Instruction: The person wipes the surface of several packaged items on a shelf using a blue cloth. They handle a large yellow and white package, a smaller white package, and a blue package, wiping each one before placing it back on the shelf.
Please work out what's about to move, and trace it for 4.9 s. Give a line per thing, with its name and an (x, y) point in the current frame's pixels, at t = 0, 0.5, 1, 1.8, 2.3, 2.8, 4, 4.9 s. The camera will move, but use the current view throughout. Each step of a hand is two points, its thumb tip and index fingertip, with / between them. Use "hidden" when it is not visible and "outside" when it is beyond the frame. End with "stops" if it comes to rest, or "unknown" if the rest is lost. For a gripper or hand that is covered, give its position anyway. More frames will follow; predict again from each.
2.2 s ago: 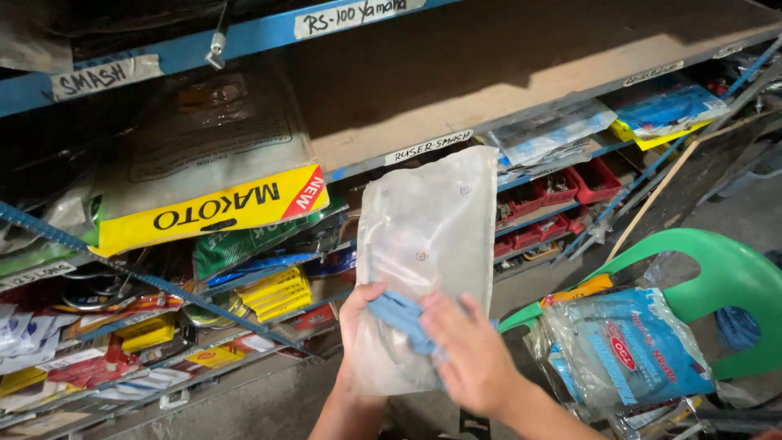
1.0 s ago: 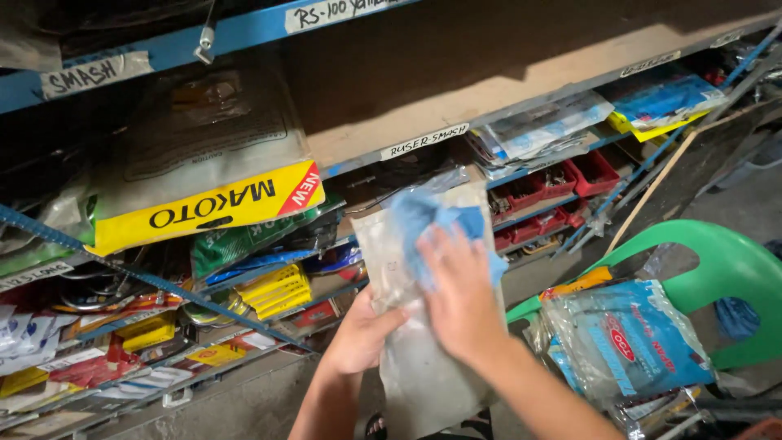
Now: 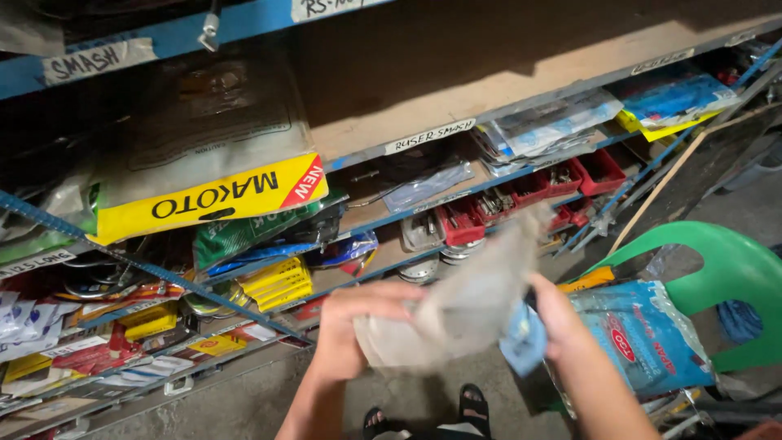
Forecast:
blue cloth: (523, 339) (525, 385) (543, 334) (327, 254) (294, 223) (301, 217) (465, 298) (689, 394)
translucent white plastic package: (455, 306) (472, 340) (439, 281) (198, 171) (197, 142) (200, 139) (327, 195) (327, 195)
left hand: (405, 338)/(412, 319) (423, 353)/(424, 338) (365, 316)/(384, 289) (142, 201)/(124, 186) (142, 203)/(115, 183) (152, 190)/(145, 170) (446, 273)/(450, 255) (671, 322)/(669, 323)
right hand: (525, 276)/(510, 291) (509, 295)/(491, 310) (510, 278)/(490, 262) (280, 215)/(294, 179) (287, 179)/(292, 161) (295, 166)/(296, 155) (472, 280)/(471, 264) (703, 387)/(705, 384)

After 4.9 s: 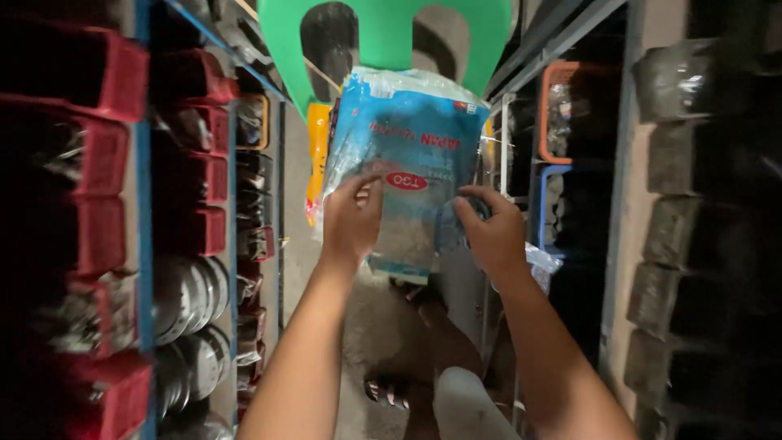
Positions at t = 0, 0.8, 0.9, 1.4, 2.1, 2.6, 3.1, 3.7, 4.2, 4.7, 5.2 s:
blue cloth: (462, 220) (447, 221) (447, 225) (408, 235) (119, 439) outside outside outside outside outside outside
blue Takasago TGO package: (409, 174) (418, 188) (417, 193) (362, 222) (235, 366) outside outside outside outside outside outside
left hand: (378, 183)/(383, 178) (378, 183)/(364, 180) (390, 183)/(377, 176) (358, 249)/(351, 208) (192, 435)/(213, 395) outside outside outside outside outside outside
right hand: (461, 202)/(461, 192) (447, 198)/(465, 193) (446, 203)/(464, 196) (407, 225)/(428, 212) outside outside outside outside outside outside outside

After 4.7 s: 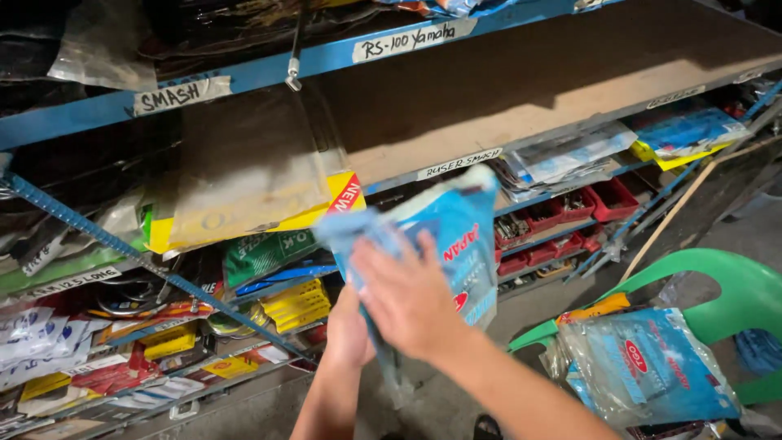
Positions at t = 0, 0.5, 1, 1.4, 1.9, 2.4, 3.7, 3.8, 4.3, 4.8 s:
blue cloth: (357, 238) (344, 241) (481, 203) (460, 231) (368, 278) (362, 276) (407, 232) (465, 204) (417, 214) (341, 305)
blue Takasago TGO package: (434, 275) (428, 273) (421, 312) (432, 300) (473, 291) (484, 292) (457, 296) (448, 300) (446, 280) (420, 251)
left hand: (360, 271)/(390, 256) (356, 297)/(362, 277) (337, 286)/(364, 272) (393, 331)/(403, 275) (390, 293)/(391, 254) (394, 316)/(398, 261) (375, 338)/(376, 301) (377, 344)/(385, 300) (362, 333)/(366, 295) (324, 292)/(349, 277)
right hand: (363, 286)/(353, 253) (355, 296)/(344, 261) (467, 215)/(489, 191) (434, 234)/(446, 223) (370, 324)/(364, 283) (370, 317)/(364, 276) (403, 290)/(400, 247) (445, 244)/(453, 211) (403, 274)/(404, 231) (334, 360)/(329, 312)

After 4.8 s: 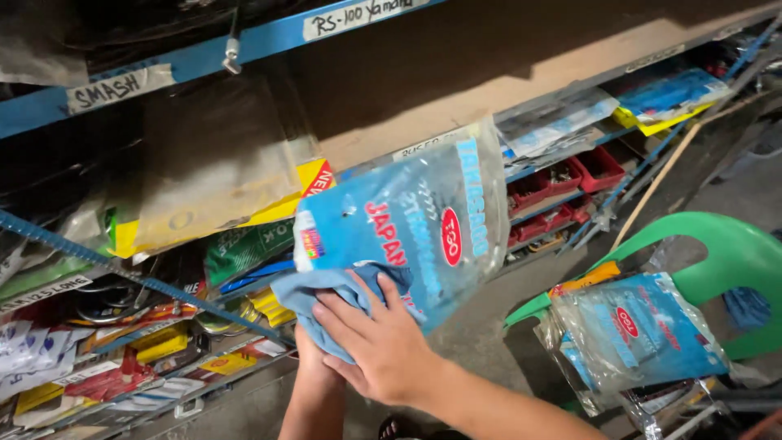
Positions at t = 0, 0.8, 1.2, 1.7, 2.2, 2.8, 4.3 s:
blue cloth: (330, 299) (407, 219) (390, 230) (423, 277) (436, 271) (490, 240) (418, 237)
blue Takasago TGO package: (413, 238) (430, 268) (433, 266) (425, 332) (417, 340) (383, 340) (409, 286)
left hand: (316, 285)/(342, 268) (372, 299)/(387, 300) (391, 316)/(404, 314) (384, 313)/(388, 317) (365, 301)/(372, 307) (289, 302)/(297, 295) (387, 326)/(389, 264)
right hand: (326, 356)/(317, 308) (391, 291)/(388, 245) (394, 292)/(379, 243) (405, 282)/(418, 267) (417, 275)/(434, 274) (474, 238)/(500, 251) (408, 282)/(415, 235)

